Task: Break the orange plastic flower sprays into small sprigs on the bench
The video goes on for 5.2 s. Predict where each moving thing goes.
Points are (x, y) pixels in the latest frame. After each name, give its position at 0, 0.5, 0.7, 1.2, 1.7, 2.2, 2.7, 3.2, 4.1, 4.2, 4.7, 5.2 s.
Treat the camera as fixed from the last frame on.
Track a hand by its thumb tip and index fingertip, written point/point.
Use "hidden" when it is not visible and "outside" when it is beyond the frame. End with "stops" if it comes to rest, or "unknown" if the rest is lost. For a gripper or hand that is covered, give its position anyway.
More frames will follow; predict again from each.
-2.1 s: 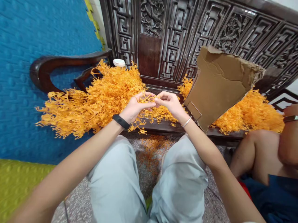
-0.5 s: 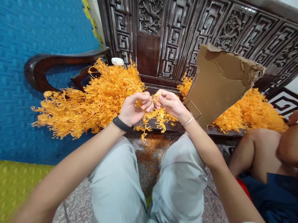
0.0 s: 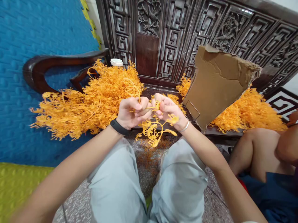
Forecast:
orange plastic flower spray: (153, 124) (150, 129) (138, 116) (150, 125) (141, 124) (136, 120) (133, 120) (136, 119) (137, 114) (136, 114) (138, 111) (142, 116)
left hand: (147, 105)/(134, 111) (147, 104)/(136, 111) (151, 94)/(149, 101) (143, 100)/(132, 111) (134, 96)/(119, 110) (144, 96)/(144, 101) (144, 99)/(145, 100) (143, 95)/(144, 96) (156, 107)/(150, 106) (155, 106)/(149, 105) (153, 100)/(149, 101) (157, 102)/(155, 98)
right hand: (160, 105)/(162, 106) (159, 103)/(162, 104) (159, 93)/(164, 98) (154, 103)/(158, 104) (159, 91)/(160, 99) (166, 93)/(167, 92) (167, 101)/(166, 99) (160, 92)/(156, 98) (151, 104)/(154, 103) (151, 103)/(153, 103) (153, 99)/(156, 97) (156, 98)/(159, 98)

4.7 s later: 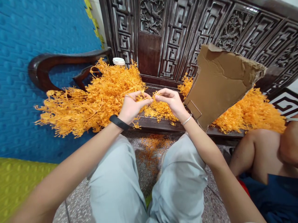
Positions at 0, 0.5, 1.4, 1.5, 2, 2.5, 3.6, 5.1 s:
orange plastic flower spray: (140, 110) (144, 115) (145, 120) (145, 120) (142, 122) (144, 116) (140, 116) (141, 116)
small orange plastic sprig: hidden hidden hidden hidden (177, 84) (171, 96) hidden hidden
left hand: (155, 99)/(151, 100) (159, 101)/(157, 97) (155, 103)/(140, 108) (155, 104)/(139, 109) (149, 103)/(133, 109) (154, 100)/(146, 106) (148, 93)/(147, 101) (155, 97)/(147, 105)
right hand: (155, 98)/(158, 97) (158, 97)/(161, 97) (162, 103)/(163, 104) (162, 104)/(163, 104) (175, 85)/(174, 87) (171, 95)/(172, 95) (156, 102)/(155, 101) (157, 104)/(159, 105)

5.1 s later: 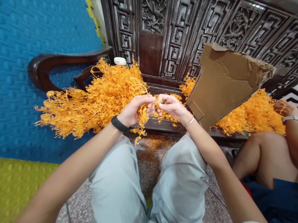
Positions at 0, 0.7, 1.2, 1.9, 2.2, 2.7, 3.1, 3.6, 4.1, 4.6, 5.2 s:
orange plastic flower spray: (142, 119) (139, 120) (148, 115) (149, 113) (149, 114) (147, 115) (143, 119) (142, 119) (142, 119) (142, 121) (140, 129)
small orange plastic sprig: hidden (177, 88) (172, 94) hidden hidden hidden hidden hidden hidden hidden hidden
left hand: (157, 99)/(148, 107) (139, 85)/(131, 101) (148, 94)/(152, 98) (148, 94)/(153, 93) (153, 97)/(152, 94) (155, 100)/(153, 98) (154, 102)/(152, 103) (156, 103)/(155, 108) (155, 104)/(148, 110) (158, 110)/(147, 115) (145, 110)/(131, 119)
right hand: (158, 106)/(160, 106) (176, 85)/(175, 90) (173, 94)/(173, 93) (163, 93)/(164, 96) (153, 103)/(155, 104) (155, 103)/(159, 103) (156, 104)/(158, 103) (160, 107)/(159, 106) (159, 114)/(159, 111) (163, 117)/(163, 114) (176, 119)/(175, 119)

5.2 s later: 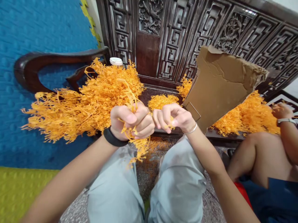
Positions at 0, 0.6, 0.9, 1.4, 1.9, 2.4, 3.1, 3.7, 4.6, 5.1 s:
orange plastic flower spray: (136, 133) (146, 120) (148, 119) (146, 119) (144, 117) (144, 115) (141, 116) (141, 116) (149, 111) (136, 119)
small orange plastic sprig: (171, 122) (171, 98) (172, 100) (170, 103) hidden hidden hidden hidden hidden hidden
left hand: (142, 113)/(127, 123) (150, 102)/(153, 105) (146, 99)/(151, 99) (144, 97)/(147, 97) (142, 95)/(145, 95) (140, 94)/(143, 94) (141, 96)/(152, 90) (141, 87)/(155, 89) (126, 83)/(146, 93) (140, 90)/(153, 99)
right hand: (174, 122)/(172, 122) (170, 100)/(172, 99) (172, 102)/(171, 101) (170, 105)/(170, 104) (165, 108)/(165, 107) (167, 107)/(167, 103) (156, 96)/(156, 98) (150, 112)/(147, 100) (161, 100)/(161, 100) (155, 99)/(157, 106)

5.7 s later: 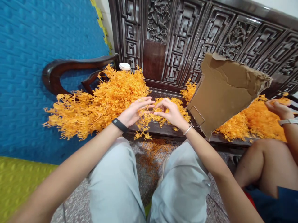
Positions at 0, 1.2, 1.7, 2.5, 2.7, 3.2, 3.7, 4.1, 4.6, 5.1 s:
orange plastic flower spray: (144, 121) (155, 121) (152, 122) (150, 119) (148, 120) (155, 120) (151, 118) (155, 115) (153, 114) (152, 114)
small orange plastic sprig: hidden hidden hidden hidden hidden hidden (175, 94) (175, 100) hidden hidden
left hand: (146, 95)/(153, 98) (157, 103)/(159, 104) (157, 102)/(161, 104) (156, 102)/(154, 114) (156, 101)/(149, 114) (154, 97)/(143, 109) (146, 88)/(144, 103) (149, 95)/(155, 96) (146, 96)/(154, 96) (147, 96)/(155, 97)
right hand: (152, 114)/(156, 111) (159, 107)/(163, 107) (158, 106)/(163, 107) (159, 102)/(161, 106) (159, 106)/(160, 108) (161, 103)/(161, 106) (176, 91)/(178, 94) (174, 102)/(175, 101) (174, 92)/(171, 100) (156, 103)/(158, 107)

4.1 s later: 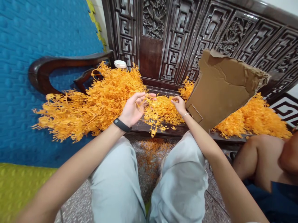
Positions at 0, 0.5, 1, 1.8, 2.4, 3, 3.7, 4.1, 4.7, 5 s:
orange plastic flower spray: (152, 115) (150, 114) (149, 114) (146, 119) (143, 119) (144, 115) (140, 121) (138, 121) stops
small orange plastic sprig: hidden hidden hidden hidden hidden (160, 99) (177, 100) hidden hidden hidden
left hand: (145, 94)/(151, 96) (142, 95)/(151, 95) (143, 95)/(151, 96) (149, 98)/(142, 106) (151, 100)/(148, 110) (156, 100)/(150, 110) (146, 100)/(143, 109) (139, 96)/(147, 103) (138, 96)/(148, 102) (137, 94)/(147, 103)
right hand: (171, 101)/(173, 100) (171, 91)/(168, 99) (153, 103)/(155, 107) (157, 106)/(160, 106) (160, 106)/(160, 106) (161, 100)/(162, 101) (175, 103)/(175, 102) (174, 100)/(174, 99) (145, 113)/(146, 111) (146, 109)/(147, 109)

